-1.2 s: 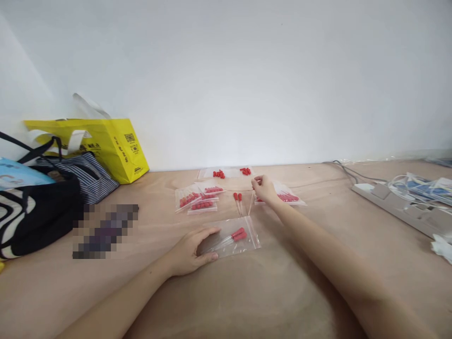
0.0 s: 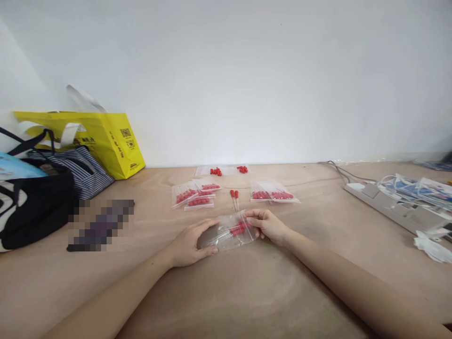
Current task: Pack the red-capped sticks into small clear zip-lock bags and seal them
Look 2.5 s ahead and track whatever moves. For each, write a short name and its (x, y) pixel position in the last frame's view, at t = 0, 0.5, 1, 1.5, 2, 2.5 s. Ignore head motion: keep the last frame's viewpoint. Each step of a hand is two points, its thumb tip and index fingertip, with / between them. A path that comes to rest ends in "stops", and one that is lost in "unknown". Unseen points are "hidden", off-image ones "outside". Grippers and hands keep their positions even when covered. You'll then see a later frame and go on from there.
red-capped stick: (237, 200) (237, 200) (237, 200) (237, 200) (238, 200) (266, 203)
right hand: (244, 220)/(243, 220) (242, 217)/(240, 222) (240, 219)/(243, 220) (248, 205)/(249, 207) (237, 193)/(237, 193) (276, 185)/(272, 189)

